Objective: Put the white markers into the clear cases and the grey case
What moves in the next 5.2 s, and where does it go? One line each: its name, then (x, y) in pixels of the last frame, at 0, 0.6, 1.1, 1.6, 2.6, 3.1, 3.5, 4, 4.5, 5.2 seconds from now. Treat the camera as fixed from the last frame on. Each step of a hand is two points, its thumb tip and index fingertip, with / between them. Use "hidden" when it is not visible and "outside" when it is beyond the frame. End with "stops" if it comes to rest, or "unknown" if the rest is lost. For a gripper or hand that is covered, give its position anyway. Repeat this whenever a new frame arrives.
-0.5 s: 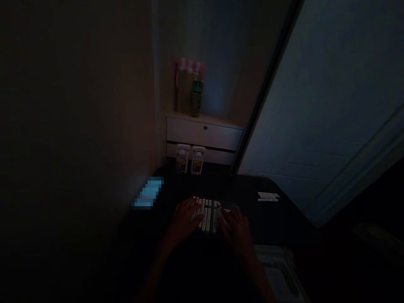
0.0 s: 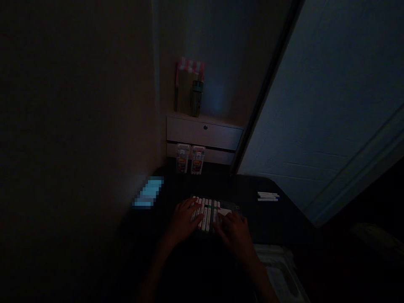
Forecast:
white marker: (268, 199) (268, 199) (268, 199) (268, 199) (264, 210) (253, 206) (252, 205) (255, 203) (235, 209) (224, 216)
right hand: (215, 224)/(216, 216) (219, 226)/(216, 211) (219, 227)/(215, 211) (252, 206)/(248, 200) (256, 208)/(262, 206) (257, 210)/(256, 208) (258, 209)/(257, 208) (260, 207)/(258, 205) (237, 212)/(234, 208) (220, 223)/(220, 214)

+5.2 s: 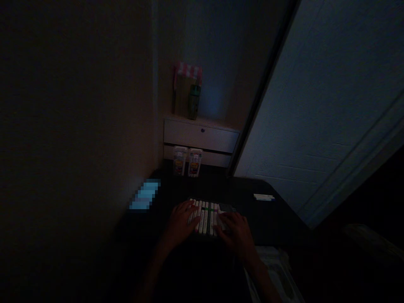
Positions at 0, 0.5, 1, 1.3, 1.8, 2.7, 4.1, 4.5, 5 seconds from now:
white marker: (264, 199) (264, 199) (264, 199) (264, 199) (264, 199) hidden (256, 207) (260, 211) (263, 203)
white marker: (264, 197) (264, 197) (264, 197) (264, 197) (264, 197) hidden (255, 203) stops
white marker: (263, 195) (263, 195) (263, 195) (263, 195) (263, 195) hidden (254, 202) stops
right hand: (218, 226)/(217, 216) (219, 224)/(217, 216) (220, 222)/(217, 216) (220, 223)/(217, 209) (219, 225)/(217, 209) (250, 198)/(255, 189) (247, 207)/(250, 207) (255, 209)/(260, 208) (260, 205)/(265, 200)

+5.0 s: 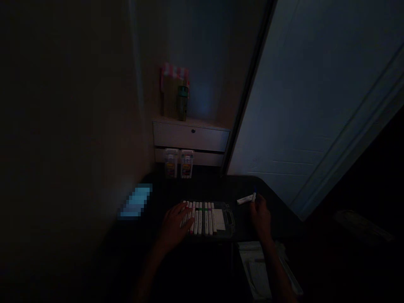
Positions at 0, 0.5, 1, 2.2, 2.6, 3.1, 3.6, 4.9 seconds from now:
white marker: (254, 199) (249, 201) (244, 203) (216, 217) stops
white marker: (246, 200) (246, 200) (246, 200) (246, 200) (246, 200) (246, 200) (247, 200) (246, 211)

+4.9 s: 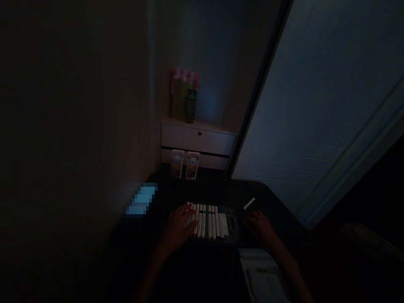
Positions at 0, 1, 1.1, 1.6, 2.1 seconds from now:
white marker: (251, 217) (249, 225) (249, 226) (231, 222) (226, 224)

